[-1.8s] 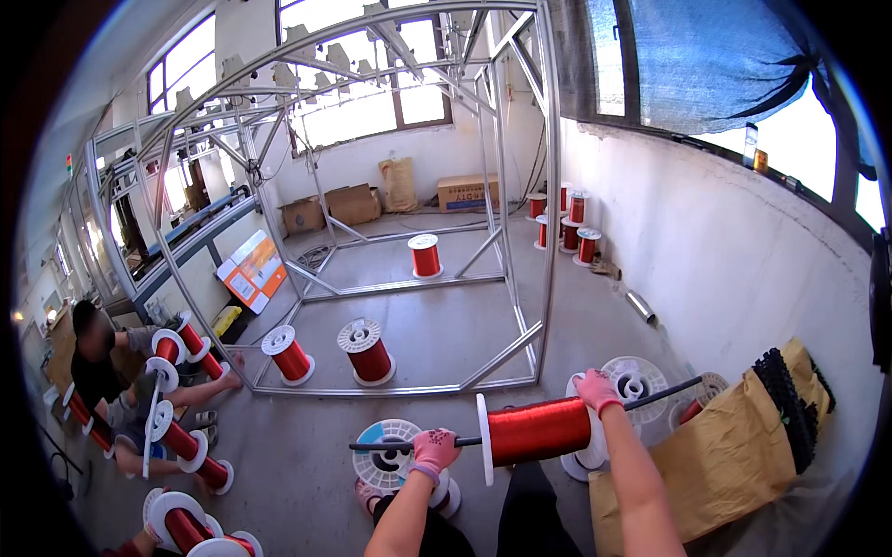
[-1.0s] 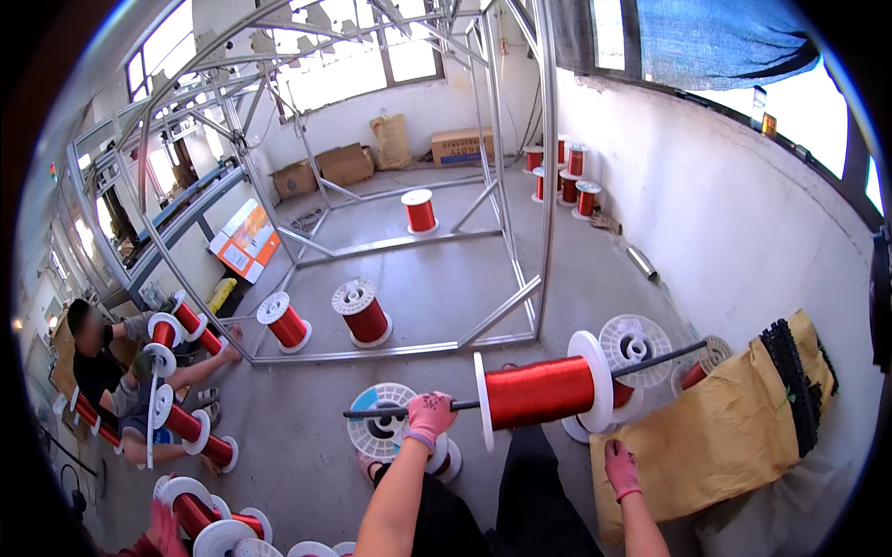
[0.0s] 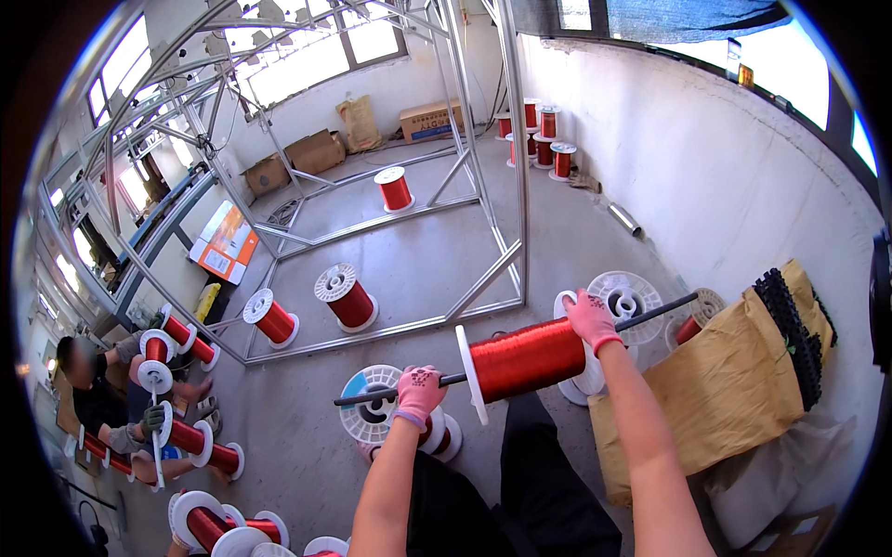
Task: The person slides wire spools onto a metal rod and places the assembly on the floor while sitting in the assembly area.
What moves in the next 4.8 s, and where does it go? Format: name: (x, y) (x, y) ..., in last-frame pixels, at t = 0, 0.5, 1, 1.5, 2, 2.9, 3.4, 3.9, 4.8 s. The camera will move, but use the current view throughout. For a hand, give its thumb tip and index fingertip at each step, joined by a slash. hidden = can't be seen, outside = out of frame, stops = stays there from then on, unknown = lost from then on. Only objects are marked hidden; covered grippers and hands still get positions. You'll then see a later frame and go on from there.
right hand: (566, 298)/(577, 300) (607, 478)/(610, 470) (632, 380)/(631, 372) (567, 301)/(582, 295) (565, 292)/(574, 291) (626, 377)/(623, 373) (566, 300)/(577, 297) (567, 308)/(577, 301) (640, 335)/(638, 326)

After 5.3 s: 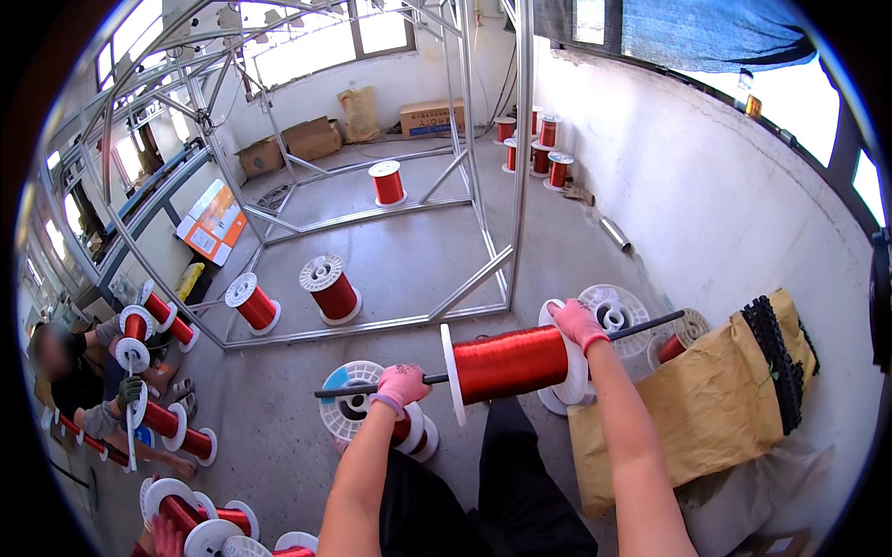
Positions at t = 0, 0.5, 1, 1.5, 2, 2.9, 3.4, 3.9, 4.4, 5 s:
red wire spool with white flanges: (510, 363) (530, 363) (518, 365) (505, 367) (505, 366) (507, 366) (506, 366) (505, 366) (517, 361) (505, 367)
long dark metal rod: (506, 365) (525, 365) (515, 367) (505, 368) (504, 367) (504, 368) (504, 368) (503, 367) (514, 364) (505, 369)
left hand: (428, 389)/(418, 385) (445, 385)/(436, 384) unknown
right hand: (551, 306)/(564, 309) (590, 469)/(593, 466) (596, 421)/(597, 415) (609, 343)/(615, 331) (552, 310)/(563, 310) (591, 436)/(593, 430) (595, 314)/(602, 303) (547, 306)/(558, 308) (578, 466)/(583, 458) (601, 419)/(603, 416)

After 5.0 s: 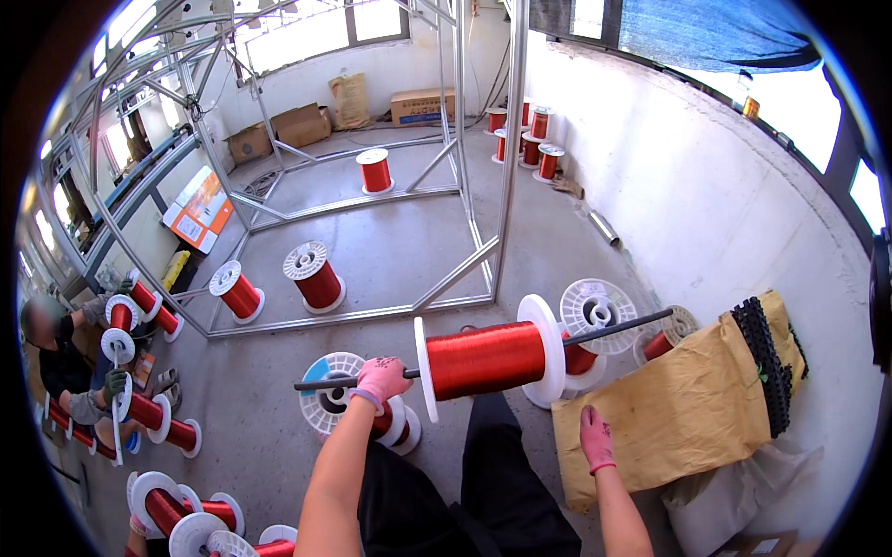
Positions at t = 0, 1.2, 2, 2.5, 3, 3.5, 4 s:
right hand: (585, 413)/(588, 411) (555, 479)/(555, 469) (592, 333)/(602, 321) (521, 299)/(533, 298) (552, 441)/(557, 432) (576, 421)/(588, 411) (592, 345)/(600, 333)

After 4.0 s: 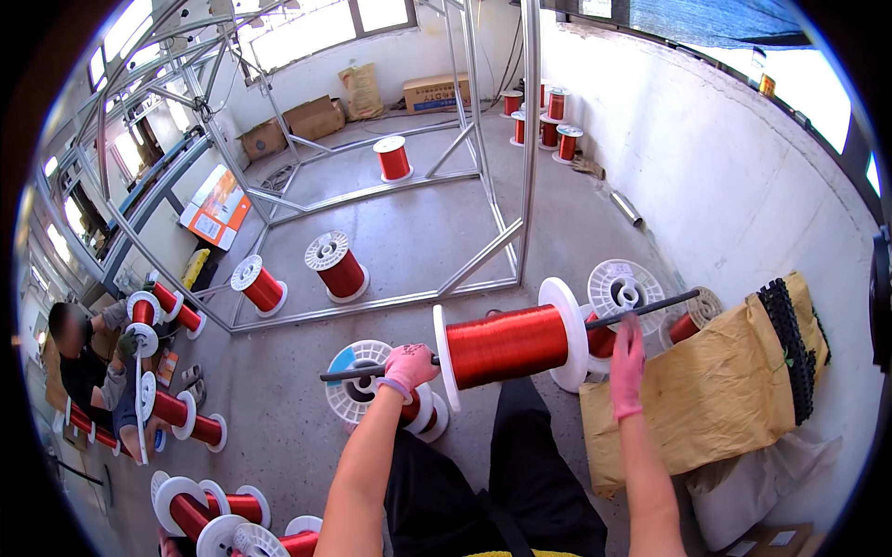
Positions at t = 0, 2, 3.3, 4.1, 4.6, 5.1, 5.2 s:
right hand: (620, 327)/(627, 314) (616, 331)/(622, 319) (596, 423)/(597, 414) (541, 284)/(554, 283) (593, 483)/(595, 477) (592, 430)/(593, 426) (592, 431)/(592, 425)

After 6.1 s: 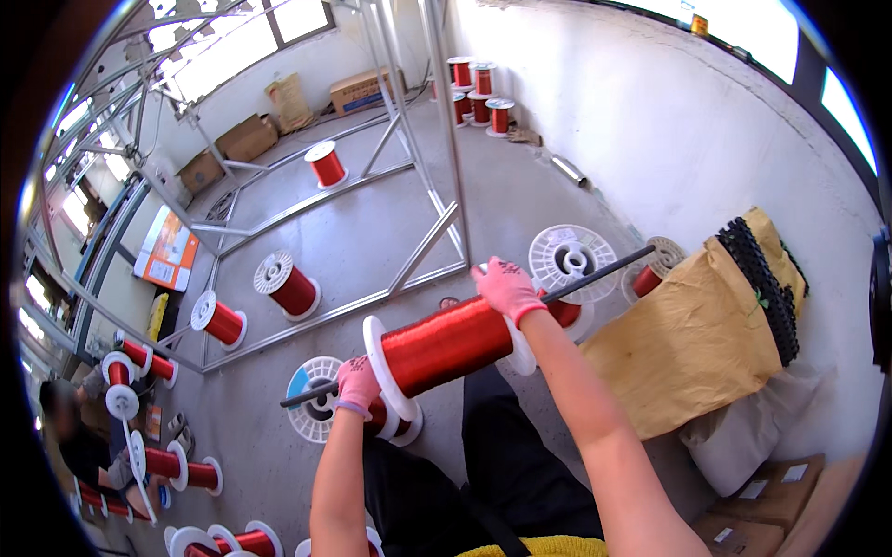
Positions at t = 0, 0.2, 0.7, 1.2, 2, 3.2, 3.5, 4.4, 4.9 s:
right hand: (475, 270)/(490, 270) (516, 337)/(522, 324) (564, 391)/(565, 380) (563, 356)/(568, 343) (562, 435)/(572, 422) (538, 299)/(524, 303) (533, 296)/(518, 302) (489, 277)/(510, 266) (566, 403)/(571, 392)

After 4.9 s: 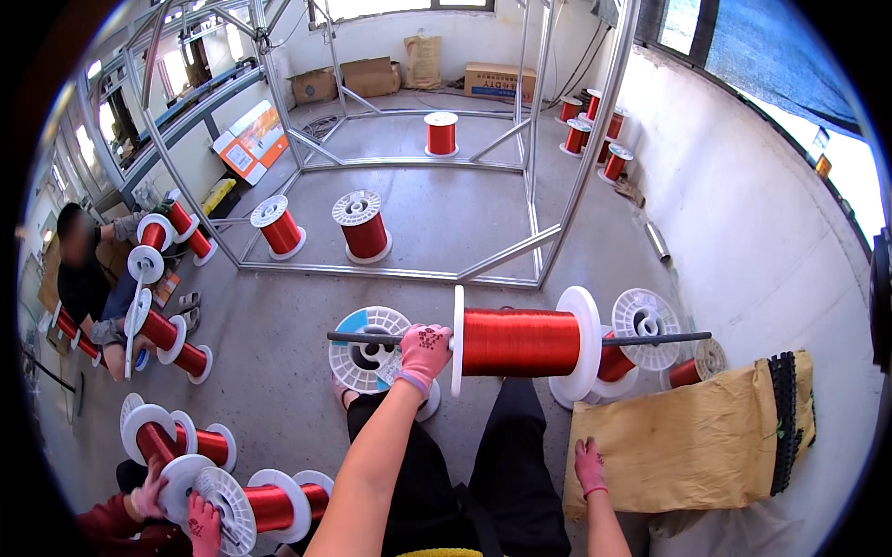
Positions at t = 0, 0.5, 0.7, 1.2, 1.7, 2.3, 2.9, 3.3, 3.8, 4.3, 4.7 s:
left hand: (448, 345)/(443, 341) (452, 346)/(447, 340) (450, 343)/(447, 340) (450, 344)/(447, 341) (459, 338)/(456, 338) (459, 336)/(457, 334) (452, 352)/(451, 336) (391, 333)/(381, 313) (411, 346)/(407, 331) stops
right hand: (575, 449)/(582, 442) (606, 412)/(600, 407) (632, 328)/(638, 317) (584, 348)/(596, 339) (593, 438)/(600, 431) (624, 283)/(631, 275) (585, 301)/(592, 290) (582, 293)/(594, 288) (578, 292)/(587, 289) (562, 474)/(568, 464) (592, 406)/(598, 395)

